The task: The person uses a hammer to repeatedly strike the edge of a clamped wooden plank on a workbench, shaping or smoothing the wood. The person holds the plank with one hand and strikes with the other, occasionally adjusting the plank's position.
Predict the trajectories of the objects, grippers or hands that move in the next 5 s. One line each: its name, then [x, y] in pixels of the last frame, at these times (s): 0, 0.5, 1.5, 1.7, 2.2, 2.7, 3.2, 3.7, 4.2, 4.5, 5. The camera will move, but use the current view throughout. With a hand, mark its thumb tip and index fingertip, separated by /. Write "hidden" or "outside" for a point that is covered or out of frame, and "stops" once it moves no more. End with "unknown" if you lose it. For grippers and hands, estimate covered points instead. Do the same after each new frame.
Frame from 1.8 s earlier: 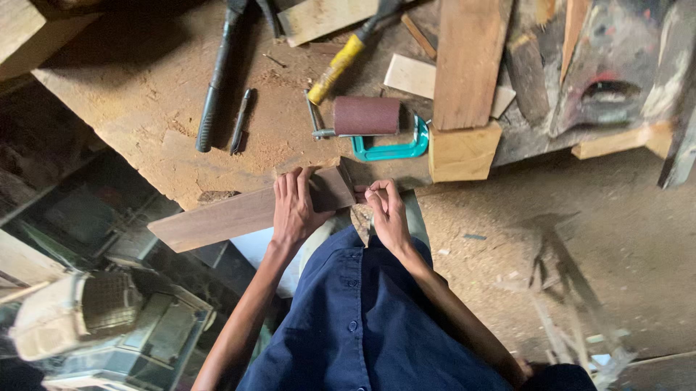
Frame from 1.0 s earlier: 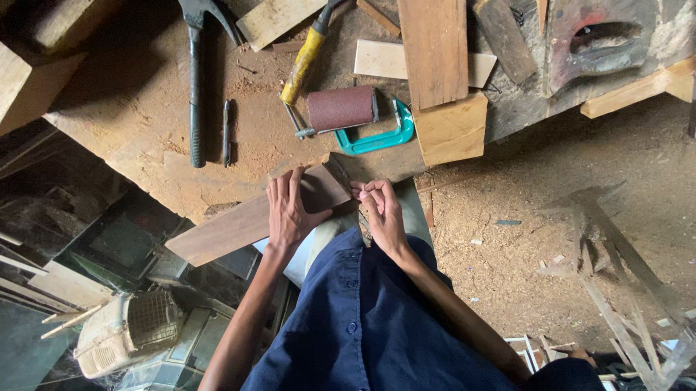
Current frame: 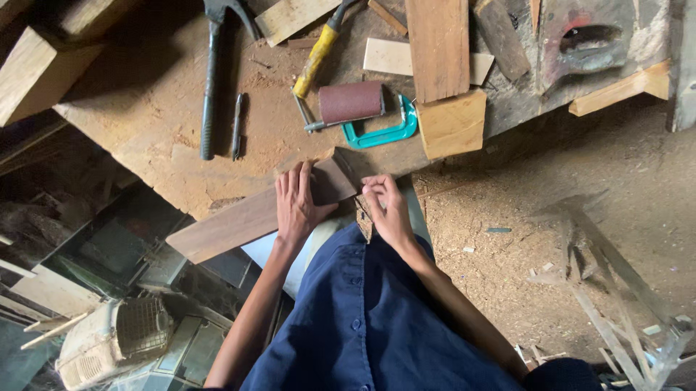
claw hammer: [212, 71] [212, 71] [212, 71] [212, 71] [212, 71] [207, 41] [246, 64] [409, 197] [418, 203] [437, 178] [410, 184]
dark brown wooden plank: [262, 213] [247, 206] [252, 210] [250, 209] [251, 207] [252, 202] [260, 205] [270, 201] [258, 205] stops
small metal nail: [365, 186] [347, 168] hidden hidden hidden hidden hidden hidden hidden hidden hidden
left hand: [335, 205]/[309, 158] [333, 194]/[330, 175] [333, 180]/[330, 171] [332, 178]/[331, 169] [333, 175]/[334, 167] [343, 174]/[343, 160] [350, 178]/[351, 163] [351, 172]/[355, 157] [340, 168]/[342, 159] [344, 166]/[345, 159] [342, 169]/[340, 162]
right hand: [367, 191]/[369, 186] [351, 176]/[352, 169] [376, 173]/[379, 168] [378, 176]/[381, 170] [376, 174]/[380, 170] [179, 95]/[218, 91] [233, 118]/[246, 119] [397, 237]/[418, 255] [406, 242]/[420, 256] [422, 216]/[435, 223] [403, 226]/[421, 239]

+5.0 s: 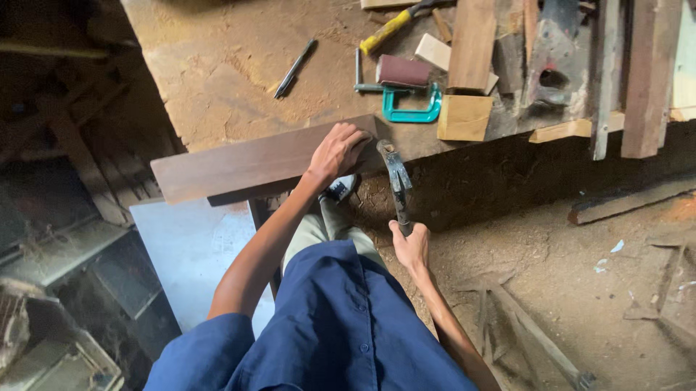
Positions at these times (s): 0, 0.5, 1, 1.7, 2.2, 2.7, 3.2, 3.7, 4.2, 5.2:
left hand: [364, 145]/[368, 137] [365, 147]/[370, 136] [367, 147]/[372, 136] [368, 144]/[369, 135] [358, 145]/[369, 130] [361, 157]/[368, 135] [377, 143]/[378, 111] [372, 140]/[388, 117] [372, 136]/[387, 113] [333, 169]/[333, 108]
right hand: [391, 219]/[402, 237] [390, 216]/[398, 231] [394, 216]/[400, 232] [395, 213]/[400, 228] [392, 215]/[397, 229] [391, 215]/[398, 231] [397, 216]/[403, 229] [392, 216]/[399, 231] [393, 214]/[399, 228] [389, 211]/[393, 223]

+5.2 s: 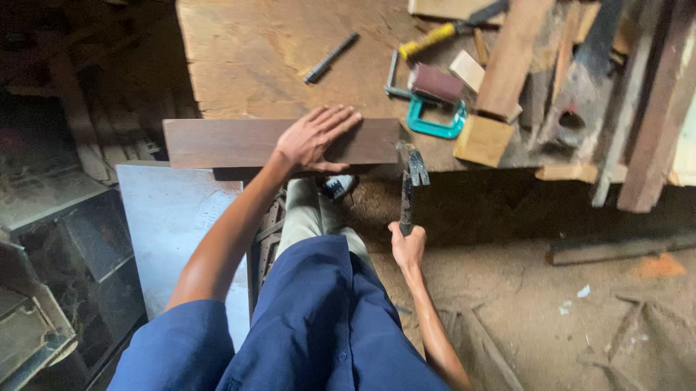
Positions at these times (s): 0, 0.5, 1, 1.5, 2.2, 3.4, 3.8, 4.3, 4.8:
claw hammer: [409, 189] [418, 188] [446, 207] [477, 234] [430, 200] [410, 204] [412, 158] [395, 167] [391, 165]
dark brown wooden plank: [281, 143] [279, 145] [279, 147] [276, 147] [276, 146] [282, 138] [271, 133] [269, 144] [267, 147]
left hand: [347, 174]/[357, 112] [343, 171]/[355, 112] [342, 173]/[353, 114] [341, 173]/[351, 112] [340, 172]/[351, 112] [369, 161]/[374, 98] [345, 161]/[349, 95] [351, 167]/[351, 104] [351, 167]/[351, 106]
right hand: [393, 223]/[395, 235] [398, 219]/[400, 232] [405, 221]/[408, 241] [422, 225]/[418, 240] [394, 218]/[390, 225] [394, 241]/[400, 246] [400, 202]/[414, 189] [393, 210]/[410, 193] [386, 211]/[403, 195]

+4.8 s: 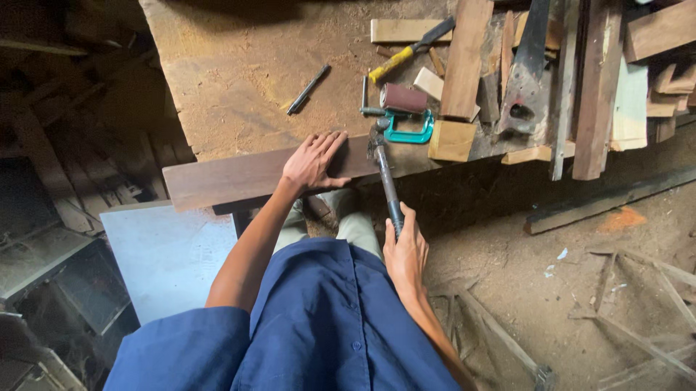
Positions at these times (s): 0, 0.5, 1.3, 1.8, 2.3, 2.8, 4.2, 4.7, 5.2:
claw hammer: [387, 179] [386, 177] [400, 159] [395, 168] [402, 152] [435, 147] [457, 151] [470, 161] [415, 124]
dark brown wooden plank: [271, 175] [270, 174] [272, 172] [271, 172] [271, 171] [268, 171] [279, 154] stops
left hand: [349, 184]/[342, 130] [350, 183]/[342, 129] [352, 181]/[345, 127] [350, 181]/[342, 126] [346, 182]/[340, 130] [342, 183]/[336, 130] [346, 128]/[348, 129] [413, 158]/[418, 184] [424, 129]/[416, 125]
right hand: [389, 219]/[401, 204] [392, 220]/[403, 204] [416, 165]/[415, 183] [406, 197]/[405, 206] [413, 119]/[410, 134] [471, 130]/[466, 154] [554, 177]/[536, 195] [544, 185]/[528, 198] [448, 183]/[449, 170]

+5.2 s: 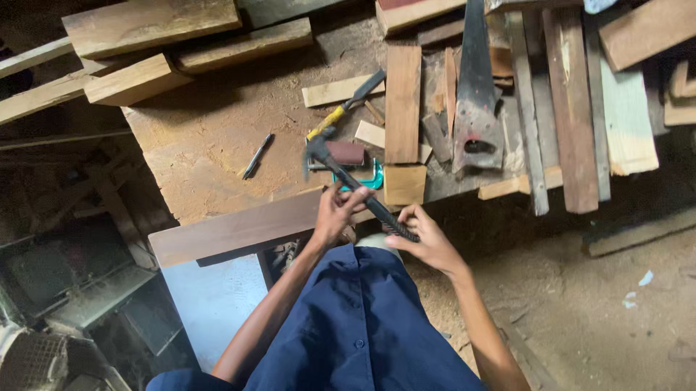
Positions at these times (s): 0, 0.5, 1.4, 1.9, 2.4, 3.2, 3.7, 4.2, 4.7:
claw hammer: [355, 187] [415, 171] [397, 210] [400, 219] [386, 249] [366, 275] [367, 262] [353, 246] [353, 260]
small metal nail: hidden hidden hidden hidden [318, 198] [330, 211] [330, 209] hidden hidden
left hand: [363, 190]/[362, 185] [278, 129]/[281, 121] [286, 121]/[292, 104] [303, 122]/[297, 111] [324, 202]/[321, 199] [325, 212]/[329, 208] stops
right hand: [388, 240]/[397, 224] [407, 207]/[415, 218] [384, 243]/[389, 256] [385, 252]/[389, 267] [366, 282]/[371, 300] [345, 310]/[351, 326] [352, 291]/[350, 289] [346, 264]/[343, 279] [347, 278]/[341, 293]

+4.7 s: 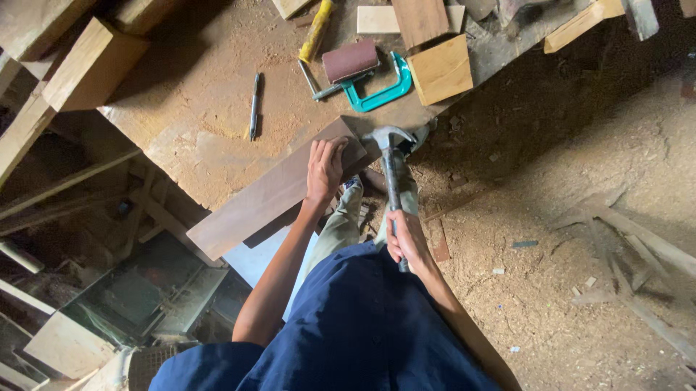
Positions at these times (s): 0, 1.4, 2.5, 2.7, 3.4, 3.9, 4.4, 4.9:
claw hammer: [393, 190] [422, 168] [414, 172] [415, 171] [416, 178] [422, 178] [416, 181] [416, 188]
left hand: [340, 149]/[344, 141] [352, 174]/[323, 127] [353, 168]/[322, 128] [360, 168]/[324, 125] [296, 91]/[292, 101] [300, 95]/[287, 101] [297, 102]/[288, 104] [297, 77]/[288, 77]
right hand: [392, 213]/[391, 230] [422, 203]/[424, 214] [417, 208]/[420, 219] [418, 207]/[422, 219] [417, 215]/[421, 227] [418, 214]/[425, 229] [414, 218]/[424, 232] [412, 222]/[421, 238]

